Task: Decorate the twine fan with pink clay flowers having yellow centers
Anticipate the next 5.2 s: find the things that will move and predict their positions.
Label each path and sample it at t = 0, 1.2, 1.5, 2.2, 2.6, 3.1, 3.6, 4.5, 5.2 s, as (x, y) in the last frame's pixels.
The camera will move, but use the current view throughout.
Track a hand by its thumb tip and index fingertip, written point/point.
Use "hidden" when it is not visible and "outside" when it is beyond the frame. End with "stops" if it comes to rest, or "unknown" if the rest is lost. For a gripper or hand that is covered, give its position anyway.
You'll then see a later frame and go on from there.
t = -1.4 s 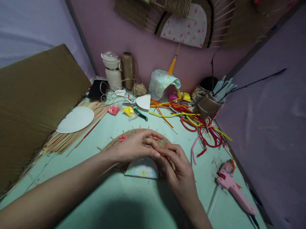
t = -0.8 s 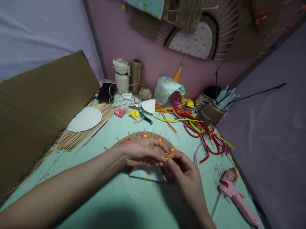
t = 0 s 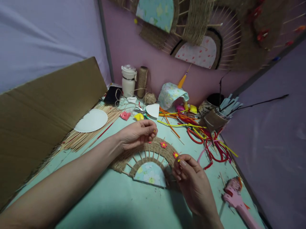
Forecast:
leftover strip of yellow clay: (179, 161) (189, 165) (188, 165) (190, 167) (188, 168) stops
tiny yellow clay ball: hidden hidden hidden (138, 130) (131, 139) (134, 143) stops
left hand: (159, 127)/(154, 129) (153, 118)/(151, 110) (152, 119)/(151, 110) (140, 129)/(140, 125) (134, 138)/(135, 132) (133, 142)/(137, 133) (132, 144)/(136, 137) (126, 153)/(135, 138) (127, 153)/(134, 139)
right hand: (179, 160)/(179, 161) (188, 163)/(187, 165) (187, 163)/(186, 165) (188, 167)/(187, 168) (187, 167)/(187, 169) (187, 167)/(187, 169) stops

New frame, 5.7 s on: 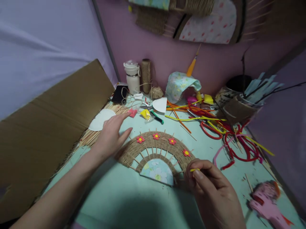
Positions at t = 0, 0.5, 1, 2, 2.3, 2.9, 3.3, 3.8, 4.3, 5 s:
small bag of yellow clay: (145, 114) (149, 115) (165, 166) (157, 169) (161, 170) (155, 164) (158, 164) (156, 179) (159, 186) (164, 146)
leftover strip of yellow clay: (195, 170) (188, 167) hidden hidden hidden hidden hidden hidden hidden hidden
left hand: (131, 128)/(132, 114) (148, 117)/(150, 115) (172, 170)/(170, 148) (163, 167)/(167, 158) (170, 172)/(169, 162) (162, 164)/(162, 153) (165, 166)/(164, 156) (163, 175)/(160, 167) (162, 179)/(161, 179) (153, 130)/(155, 124)
right hand: (192, 169)/(191, 171) (189, 166)/(187, 166) (187, 168)/(184, 165) (169, 175)/(161, 175) (171, 175)/(169, 178) (171, 174)/(167, 160) (167, 172)/(168, 175) (168, 174)/(171, 176) (163, 182)/(167, 185) (171, 137)/(171, 142)

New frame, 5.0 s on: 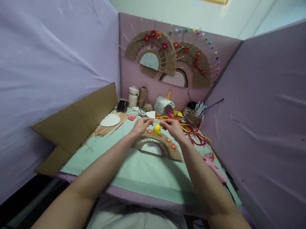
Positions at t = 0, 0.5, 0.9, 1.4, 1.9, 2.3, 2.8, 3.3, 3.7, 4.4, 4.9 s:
small bag of yellow clay: (157, 128) (166, 125) stops
small bag of pink clay: (131, 118) (133, 117) (143, 116) (148, 125) (149, 126) (149, 129) (150, 130) (149, 132) (149, 132) (147, 129) (150, 130)
left hand: (151, 119)/(152, 118) (134, 117)/(132, 113) (143, 119)/(144, 113) (149, 127)/(149, 121) (152, 130)/(149, 123) (152, 134)/(152, 124) (151, 130)/(152, 125) (153, 137)/(154, 128) (153, 136)/(154, 127) (153, 132)/(149, 124) (154, 135)/(152, 130)
right hand: (161, 122)/(161, 125) (170, 117)/(172, 117) (148, 118)/(147, 117) (155, 122)/(155, 124) (158, 125)/(158, 126) (155, 127)/(155, 128) (158, 125)/(157, 126) (152, 131)/(152, 133) (153, 132)/(152, 133) (154, 128)/(153, 130) (156, 127)/(155, 128)

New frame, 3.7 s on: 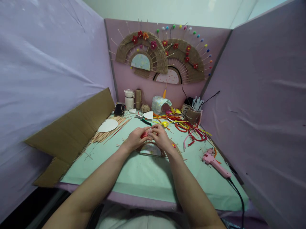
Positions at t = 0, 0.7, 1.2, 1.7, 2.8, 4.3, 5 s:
small bag of pink clay: (146, 134) (144, 131) (147, 132) (146, 136) (146, 134) (145, 136) (162, 113)
left hand: (151, 138)/(151, 128) (151, 134)/(146, 126) (151, 136)/(149, 132) (149, 132)/(149, 129) (146, 127)/(147, 129) (146, 127)/(148, 129) (131, 119)/(135, 121)
right hand: (149, 133)/(148, 135) (151, 129)/(150, 131) (152, 128)/(152, 130) (151, 130)/(151, 132) (151, 128)/(149, 130) (150, 129)/(150, 132) (166, 109)/(166, 109)

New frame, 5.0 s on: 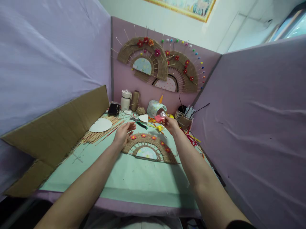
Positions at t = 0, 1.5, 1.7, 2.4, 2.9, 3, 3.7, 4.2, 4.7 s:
twine fan with pink flowers: (147, 144) (147, 144) (147, 144) (147, 144) (147, 144) (147, 144) (147, 144) (146, 144) (149, 135)
small bag of yellow clay: (160, 128) (156, 128) (158, 129) (162, 113) hidden hidden hidden hidden hidden
left hand: (131, 121)/(133, 123) (134, 126)/(135, 128) (134, 125)/(135, 128) (136, 125)/(137, 128) (129, 121)/(130, 124) (129, 121)/(130, 124) (128, 131)/(126, 130) (129, 135)/(127, 135) (130, 125)/(128, 124)
right hand: (163, 114)/(163, 114) (154, 131)/(154, 128) (156, 129)/(156, 126) (162, 115)/(162, 112) unknown

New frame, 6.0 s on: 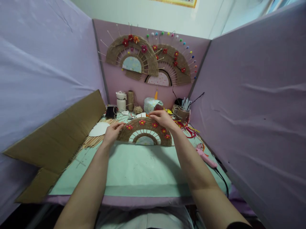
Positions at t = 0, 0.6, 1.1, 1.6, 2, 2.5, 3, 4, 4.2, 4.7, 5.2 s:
twine fan with pink flowers: (144, 132) (143, 115) (140, 114) (141, 116) (143, 118) (143, 118) (143, 119) (111, 113) (113, 114) (119, 117) (124, 122)
left hand: (125, 124)/(126, 124) (117, 119)/(118, 121) (145, 127)/(144, 125) (145, 130)/(145, 128) (147, 132)/(147, 129) (148, 133)/(148, 130) (148, 133)/(149, 130) (123, 120)/(121, 119) (121, 123)/(118, 121) (125, 126)/(123, 124) (130, 129)/(128, 129)
right hand: (149, 116)/(147, 116) (154, 99)/(152, 101) (151, 94)/(151, 94) (146, 100)/(144, 99) (143, 101)/(143, 104) (136, 98)/(137, 103) (124, 102)/(119, 103) (128, 127)/(123, 126) (144, 127)/(140, 126) (154, 123)/(151, 121) (142, 99)/(142, 97)

